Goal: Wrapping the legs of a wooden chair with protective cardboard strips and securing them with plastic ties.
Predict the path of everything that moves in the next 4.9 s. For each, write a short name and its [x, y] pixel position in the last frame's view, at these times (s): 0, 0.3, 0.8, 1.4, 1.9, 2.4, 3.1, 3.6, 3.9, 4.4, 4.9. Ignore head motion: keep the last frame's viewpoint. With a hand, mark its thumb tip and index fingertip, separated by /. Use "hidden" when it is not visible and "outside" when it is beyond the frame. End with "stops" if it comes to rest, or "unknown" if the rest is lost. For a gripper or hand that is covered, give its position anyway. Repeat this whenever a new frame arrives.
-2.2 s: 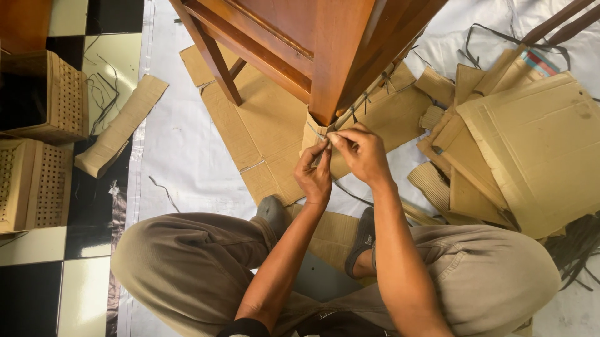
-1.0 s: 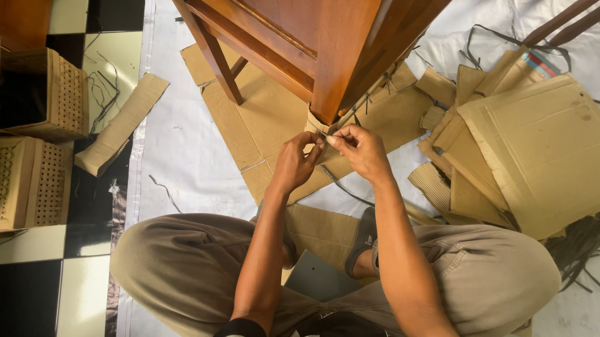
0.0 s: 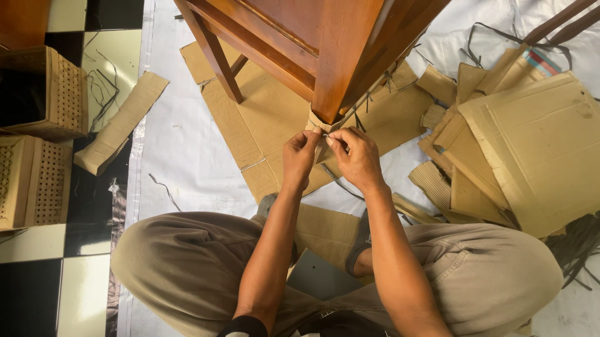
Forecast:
left hand: [317, 131]/[321, 139] [319, 132]/[321, 135] [319, 136]/[322, 130] [320, 140]/[316, 137] [326, 143]/[321, 144] [320, 137]/[319, 139] [318, 130]/[318, 133] [327, 143]/[324, 145] [326, 139]/[324, 138] [322, 135]/[324, 131] [321, 133]/[323, 131]
right hand: [331, 140]/[330, 139] [331, 138]/[333, 136] [328, 139]/[326, 138] [341, 136]/[341, 131] [345, 126]/[348, 126] [348, 130]/[348, 126] [347, 134]/[345, 129] [332, 141]/[328, 133] [328, 139]/[326, 134] [329, 136]/[328, 134] [330, 135]/[330, 132]

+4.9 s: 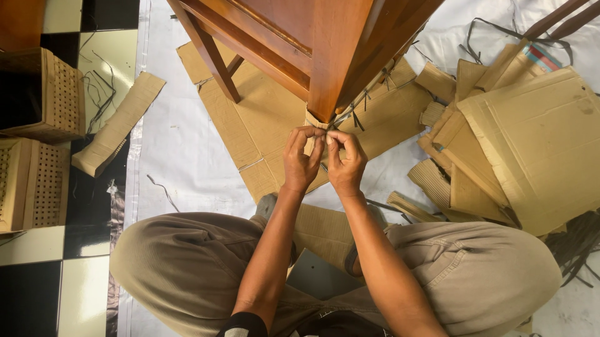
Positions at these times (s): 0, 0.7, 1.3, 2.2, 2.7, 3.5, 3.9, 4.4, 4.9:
left hand: [321, 136]/[322, 134] [321, 135]/[320, 132] [320, 136]/[319, 131] [313, 130]/[314, 128] [318, 128]/[316, 127] [319, 131]/[317, 130] [317, 164]/[316, 167] [342, 196]/[341, 195] [352, 202]/[350, 201]
right hand: [329, 137]/[329, 134] [328, 139]/[325, 134] [326, 140]/[324, 135] [338, 135]/[343, 131] [334, 142]/[333, 140] [336, 152]/[334, 151] [347, 164]/[347, 164] [359, 196]/[357, 195] [388, 217]/[392, 217]

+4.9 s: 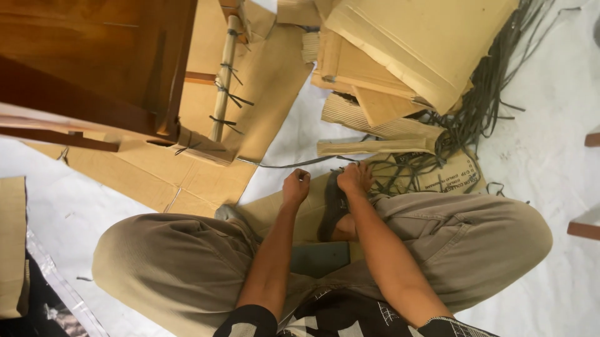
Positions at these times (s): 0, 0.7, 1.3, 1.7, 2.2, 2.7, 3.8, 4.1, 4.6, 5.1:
black plastic tie: hidden hidden hidden hidden [342, 159] [337, 147] [264, 149] [239, 109] [211, 142] [199, 154]
left hand: [307, 176]/[307, 176] [314, 166]/[313, 166] [311, 168]/[311, 168] [312, 167]/[311, 166] [313, 167]/[313, 166] [317, 165]/[316, 163] [247, 155]/[249, 157] [188, 162]/[192, 161] [183, 144]/[181, 136] [196, 160]/[197, 160]
right hand: [344, 171]/[349, 167] [327, 156]/[320, 149] [351, 170]/[355, 169] [341, 161]/[339, 158] [343, 173]/[342, 170] [334, 152]/[339, 143] [283, 145]/[287, 148] [253, 119]/[259, 124] [221, 132]/[223, 135] [235, 140]/[234, 138]

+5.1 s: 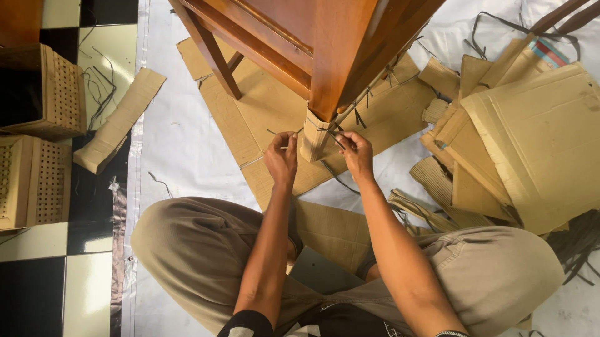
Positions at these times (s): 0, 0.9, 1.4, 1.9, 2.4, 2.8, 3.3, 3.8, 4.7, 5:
black plastic tie: [300, 132] [319, 148] [319, 154] [320, 151] [319, 146] [318, 146] [315, 147] [311, 148] [317, 143] [316, 144]
left hand: [295, 136]/[295, 136] [317, 148]/[316, 149] [324, 150]/[322, 148] [325, 153]/[322, 150] [328, 157]/[325, 157] [320, 158]/[316, 152] [315, 153]/[312, 154] [293, 139]/[311, 146] [315, 149]/[316, 145] [319, 154]/[316, 143]
right hand: [336, 138]/[335, 136] [322, 156]/[322, 152] [320, 156]/[320, 154] [323, 159]/[322, 160] [321, 150]/[323, 148] stops

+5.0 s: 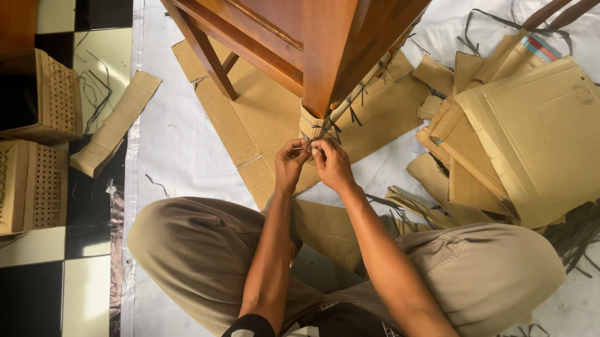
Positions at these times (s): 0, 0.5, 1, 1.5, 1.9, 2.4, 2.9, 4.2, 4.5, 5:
left hand: [312, 153]/[308, 143] [313, 153]/[310, 154] [302, 144]/[303, 145] [303, 142]/[304, 142] [307, 152]/[310, 147] [307, 155]/[312, 152] [298, 146]/[303, 144] [319, 158]/[318, 154] [321, 163]/[320, 160] [315, 158]/[314, 155]
right hand: [314, 150]/[311, 146] [319, 153]/[315, 149] [324, 148]/[323, 143] [330, 142]/[331, 141] [329, 141]/[332, 141] [326, 142]/[330, 142] [320, 158]/[318, 155] [314, 151]/[319, 148] [317, 152]/[317, 150] [319, 151]/[314, 147]

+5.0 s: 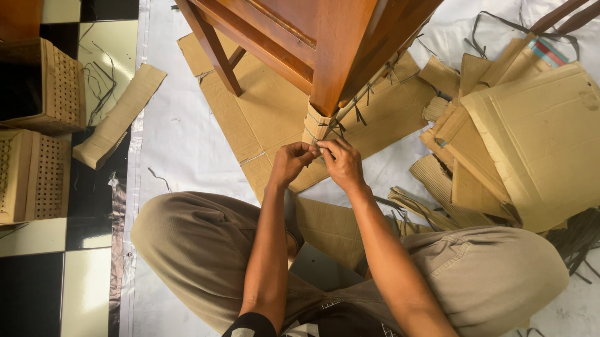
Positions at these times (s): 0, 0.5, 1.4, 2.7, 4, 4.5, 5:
left hand: [318, 156]/[317, 152] [316, 142]/[318, 145] [313, 144]/[316, 147] [310, 145]/[311, 142] [315, 140]/[312, 146] [347, 181]/[343, 185] [364, 205]/[358, 206]
right hand: [322, 149]/[317, 144] [321, 147]/[317, 143] [322, 147]/[316, 143] [323, 146]/[323, 141] [353, 132]/[355, 128] [361, 176]/[361, 174] [413, 216]/[410, 212]

